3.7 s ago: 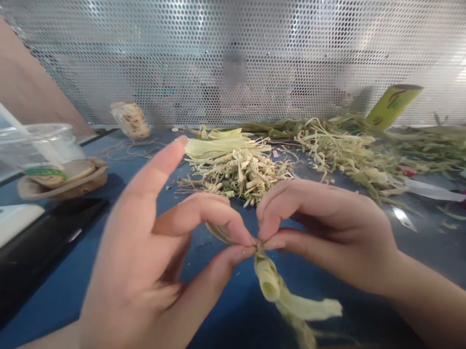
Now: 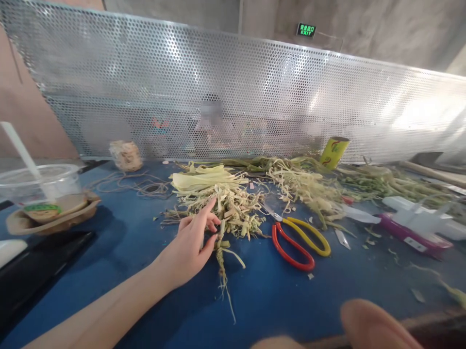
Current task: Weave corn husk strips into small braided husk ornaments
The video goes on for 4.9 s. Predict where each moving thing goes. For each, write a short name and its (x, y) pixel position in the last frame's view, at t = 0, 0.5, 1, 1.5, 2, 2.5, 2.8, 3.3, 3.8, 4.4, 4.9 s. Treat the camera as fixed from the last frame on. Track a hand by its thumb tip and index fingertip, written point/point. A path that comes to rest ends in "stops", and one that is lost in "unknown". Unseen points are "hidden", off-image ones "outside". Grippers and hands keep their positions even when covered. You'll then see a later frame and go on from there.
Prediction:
braided corn husk ornament: (221, 247) (222, 248) (216, 247) (212, 238) (215, 254) (211, 267) (212, 270) (210, 258) (206, 248) (209, 266) (208, 271)
left hand: (212, 233)/(221, 197) (216, 236)/(220, 198) (213, 231)/(210, 194) (207, 229)/(191, 189) (212, 238)/(200, 195) (204, 244)/(212, 205) (214, 257)/(220, 212) (215, 240)/(213, 204) (211, 231)/(205, 200) (218, 244)/(206, 198) (223, 250)/(207, 194)

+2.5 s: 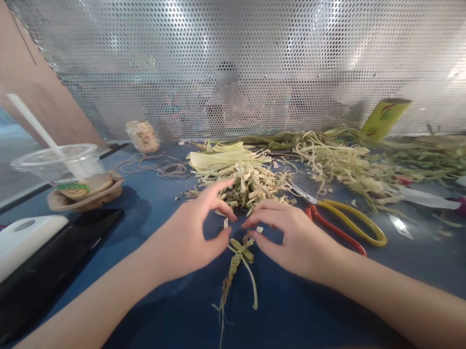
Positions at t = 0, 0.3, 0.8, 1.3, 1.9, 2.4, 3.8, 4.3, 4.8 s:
braided corn husk ornament: (240, 252) (241, 254) (240, 243) (236, 233) (242, 254) (242, 262) (239, 263) (244, 232) (245, 228)
left hand: (231, 227)/(237, 182) (242, 241)/(246, 192) (244, 222)/(237, 181) (240, 213)/(228, 176) (250, 229)/(231, 174) (259, 236)/(232, 169) (260, 237)/(214, 176) (258, 244)/(222, 161) (249, 227)/(213, 159)
right hand: (255, 231)/(245, 232) (256, 237)/(251, 242) (251, 229)/(254, 229) (255, 222)/(252, 223) (248, 241)/(240, 235) (249, 254)/(249, 251) (245, 251)/(253, 256) (257, 221)/(255, 225) (254, 224)/(256, 225)

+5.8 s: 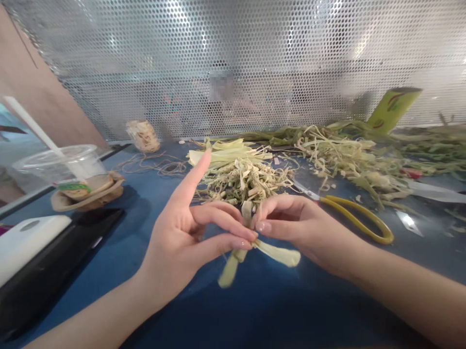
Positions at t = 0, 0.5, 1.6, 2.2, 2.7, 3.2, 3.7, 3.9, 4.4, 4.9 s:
braided corn husk ornament: (246, 246) (249, 254) (264, 276) (265, 270) (262, 286) (259, 269) (250, 235) (250, 234) (252, 240) (252, 238)
left hand: (251, 229)/(197, 153) (247, 234)/(201, 153) (255, 261)/(246, 190) (249, 261)/(271, 209) (254, 284)/(278, 252) (250, 245)/(233, 185) (242, 230)/(222, 184) (241, 232)/(245, 219) (247, 229)/(225, 187) (249, 228)/(222, 170)
right hand: (258, 230)/(264, 225) (251, 233)/(259, 234) (274, 260)/(281, 258) (254, 250)/(262, 252) (266, 274)/(268, 270) (261, 270)/(265, 256) (244, 249)/(255, 233) (249, 244)/(258, 225) (252, 238)/(252, 237) (254, 231)/(256, 240)

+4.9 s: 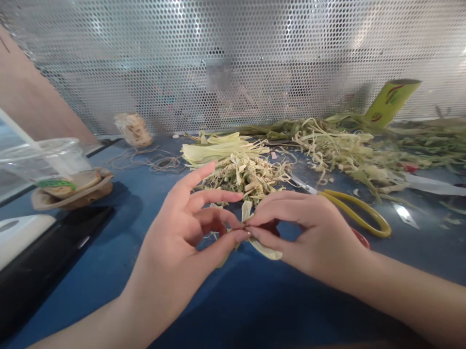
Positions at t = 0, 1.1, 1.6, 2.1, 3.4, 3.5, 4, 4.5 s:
braided corn husk ornament: (248, 237) (246, 239) (236, 242) (247, 252) (258, 326) (262, 329) (270, 334) (262, 286)
left hand: (244, 226)/(215, 164) (253, 236)/(221, 174) (240, 241)/(225, 173) (248, 233)/(232, 180) (270, 296)/(268, 200) (268, 296)/(271, 205) (267, 328)/(267, 204) (255, 273)/(262, 235)
right hand: (250, 229)/(252, 239) (252, 227)/(246, 231) (247, 239)/(249, 238) (251, 235)/(250, 238) unknown

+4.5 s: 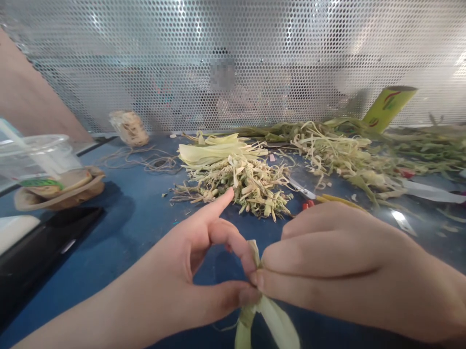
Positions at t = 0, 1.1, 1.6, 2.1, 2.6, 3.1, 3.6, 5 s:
braided corn husk ornament: (258, 302) (244, 251) (243, 254) (248, 268) (254, 301) (256, 289) (235, 275) (270, 347)
left hand: (250, 285)/(258, 244) (237, 246)/(232, 219) unknown
right hand: (267, 266)/(296, 303) (272, 249)/(257, 248) (262, 242)/(250, 252) (278, 258)/(251, 266) (258, 265)/(262, 281) unknown

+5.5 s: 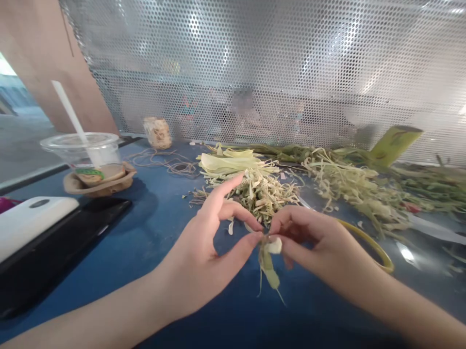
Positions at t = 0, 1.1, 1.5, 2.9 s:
braided corn husk ornament: (267, 252) (250, 222) (253, 228) (256, 236)
left hand: (256, 235)/(245, 176) (252, 217)/(216, 162) (254, 207)/(228, 171) (260, 243)/(268, 182)
right hand: (273, 238)/(274, 242) (249, 213)/(244, 224) (261, 220)/(255, 229) (258, 252)/(263, 242)

